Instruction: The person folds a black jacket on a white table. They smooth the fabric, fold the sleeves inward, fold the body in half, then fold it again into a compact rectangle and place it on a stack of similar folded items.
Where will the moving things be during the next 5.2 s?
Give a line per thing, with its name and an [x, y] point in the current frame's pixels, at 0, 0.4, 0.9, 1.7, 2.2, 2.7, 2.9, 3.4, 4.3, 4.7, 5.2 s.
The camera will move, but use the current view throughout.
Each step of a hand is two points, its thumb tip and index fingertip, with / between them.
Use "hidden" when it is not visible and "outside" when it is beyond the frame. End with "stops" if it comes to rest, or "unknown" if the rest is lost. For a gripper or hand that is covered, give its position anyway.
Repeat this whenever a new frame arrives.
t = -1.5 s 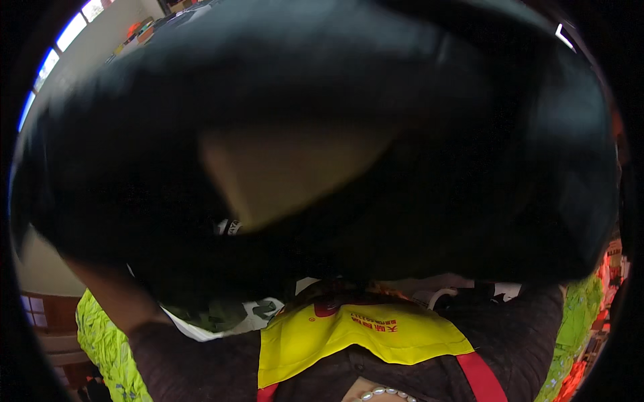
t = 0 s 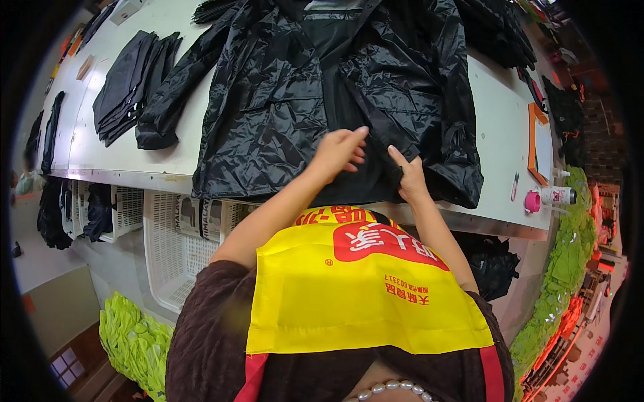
black jacket: [337, 95] [341, 106] [339, 100] [334, 102] [330, 103] [330, 107] [331, 104] [330, 100] [337, 100] stops
left hand: [362, 131]/[359, 145] [373, 147]/[370, 158] [374, 150]/[375, 157] [394, 140]/[392, 145] [382, 154]/[382, 157] [307, 191]/[311, 179] [317, 189]/[323, 179] [313, 170]/[326, 172] [361, 141]/[363, 140] [362, 139]/[364, 137] [367, 143]/[364, 136]
right hand: [391, 151]/[388, 143] [386, 168]/[391, 147] [383, 169]/[385, 164] [402, 150]/[394, 158] [400, 151]/[394, 161] [384, 149]/[375, 153] [366, 147]/[356, 150] [353, 148]/[350, 148] [379, 153]/[378, 155] stops

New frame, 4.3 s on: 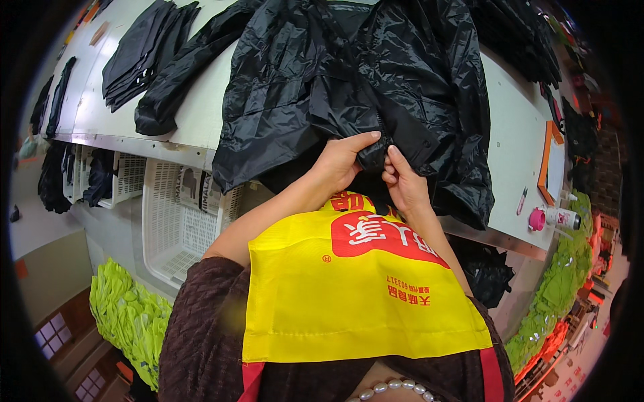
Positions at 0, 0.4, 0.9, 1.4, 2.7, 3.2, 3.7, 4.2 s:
left hand: [374, 134]/[377, 134] [376, 132]/[378, 130] [380, 137]/[378, 129] [383, 145]/[384, 143] [370, 140]/[372, 141] [373, 142]/[376, 149] [376, 142]/[372, 142] [378, 141]/[370, 130]
right hand: [391, 149]/[390, 151] [393, 147]/[391, 149] [392, 145]/[392, 148] [405, 141]/[393, 154] [389, 159]/[388, 154] [393, 163]/[393, 155] [390, 167]/[390, 161] [390, 168]/[389, 162]

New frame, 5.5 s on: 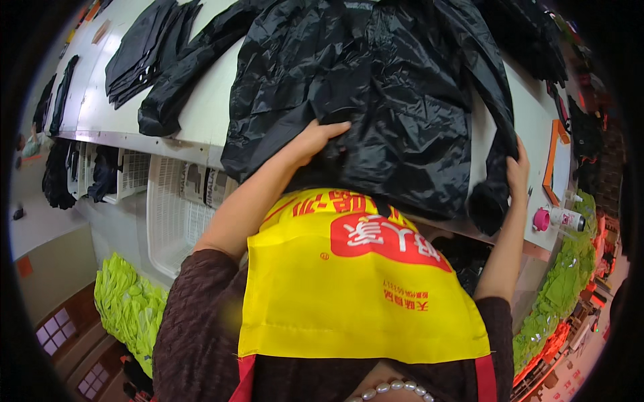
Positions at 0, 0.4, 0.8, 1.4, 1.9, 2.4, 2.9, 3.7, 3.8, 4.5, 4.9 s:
black jacket: [357, 100] [318, 73] [334, 100] [338, 90] [375, 100] [346, 105] [315, 102] [370, 107] [368, 107] [371, 52] [363, 78]
left hand: [340, 123]/[334, 123] [230, 65]/[217, 69] [234, 86]/[230, 86] [183, 131]/[183, 129] [207, 101]/[206, 105] [194, 89]/[201, 93] [192, 79]/[207, 80] [221, 91]/[218, 101] [220, 83]/[216, 95] outside outside
right hand: [511, 158]/[516, 134] [468, 283]/[470, 269] [479, 112]/[480, 108] [488, 58]/[487, 56] [525, 121]/[529, 115] [476, 158]/[472, 151] [291, 107]/[305, 110] [515, 140]/[520, 145] [516, 135]/[522, 138] [522, 59]/[520, 60] [476, 38]/[476, 31]

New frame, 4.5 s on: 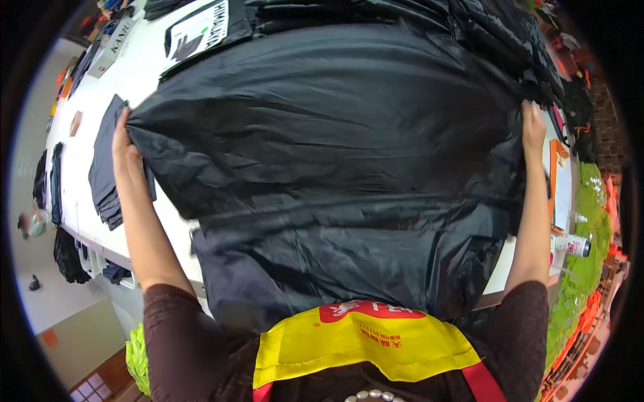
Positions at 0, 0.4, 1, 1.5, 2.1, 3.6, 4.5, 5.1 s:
black jacket: [337, 176] [338, 173] [364, 181] [371, 172] [366, 168] [301, 177] [340, 191] [350, 216]
left hand: [132, 107]/[144, 108] [170, 105]/[154, 112] [317, 172]/[307, 147] [399, 162]/[393, 154] [398, 161]/[390, 157] [198, 206]/[196, 203] [194, 211]/[181, 204] [439, 315]/[433, 270]
right hand: [513, 100]/[511, 99] [458, 90]/[456, 78] [463, 189]/[460, 150] [483, 156]/[485, 150] [480, 153]/[483, 155] [303, 180]/[306, 171] [388, 219]/[394, 200] [446, 274]/[454, 250]

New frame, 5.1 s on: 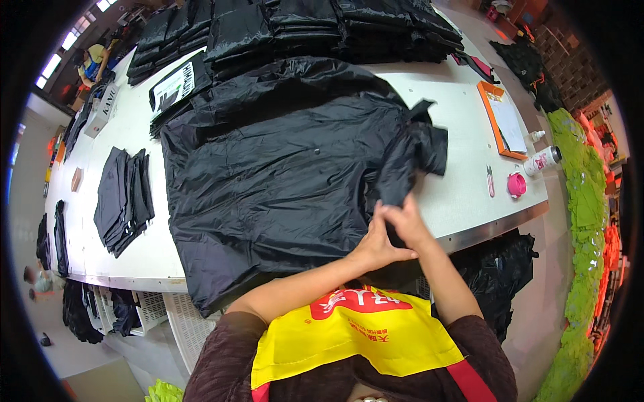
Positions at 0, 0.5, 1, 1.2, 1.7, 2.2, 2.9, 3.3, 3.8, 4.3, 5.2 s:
black jacket: [292, 176] [268, 196] [223, 247] [195, 267] [318, 187] [309, 179] [300, 178] [317, 170] [294, 181] [287, 180] [318, 185]
left hand: [405, 253]/[382, 211] [227, 262]/[223, 245] [105, 350]/[106, 349] [37, 311]/[38, 294] outside [244, 229]/[224, 214] [220, 241]/[207, 227] [205, 255]/[186, 248] [177, 278]/[183, 273] [171, 282]/[177, 277] [230, 244]/[207, 231]
right hand: [388, 205]/[392, 186] [419, 181]/[420, 160] [325, 144]/[322, 127] [358, 212]/[332, 196] [488, 244]/[476, 228] [429, 263]/[449, 236] [396, 186]/[398, 170] [441, 130]/[454, 112] [423, 167]/[435, 152] [422, 165]/[434, 151] [446, 170]/[464, 159]

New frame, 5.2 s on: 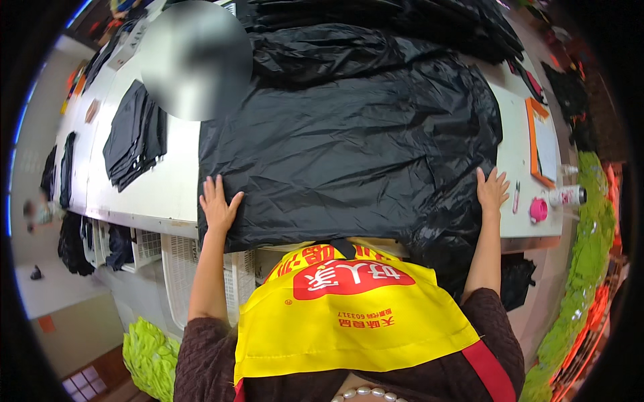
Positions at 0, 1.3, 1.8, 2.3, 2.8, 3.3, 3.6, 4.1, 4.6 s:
black jacket: [347, 151] [327, 161] [325, 151] [327, 152] [315, 153] [307, 158] [314, 158] [318, 150] [322, 154]
left hand: [241, 194]/[219, 176] [408, 253]/[426, 234] [268, 226]/[253, 200] [320, 242]/[325, 224] [218, 220]/[225, 212] [188, 223]/[190, 218] [218, 244]/[221, 229] [192, 186]/[203, 187] [188, 183]/[194, 182]
right hand: [478, 172]/[497, 167] [437, 166]/[423, 145] [400, 222]/[410, 192] [394, 201]/[414, 197] [376, 235]/[391, 201] [402, 237]/[391, 207] [419, 221]/[416, 198] [454, 161]/[451, 156] [388, 228]/[379, 200]

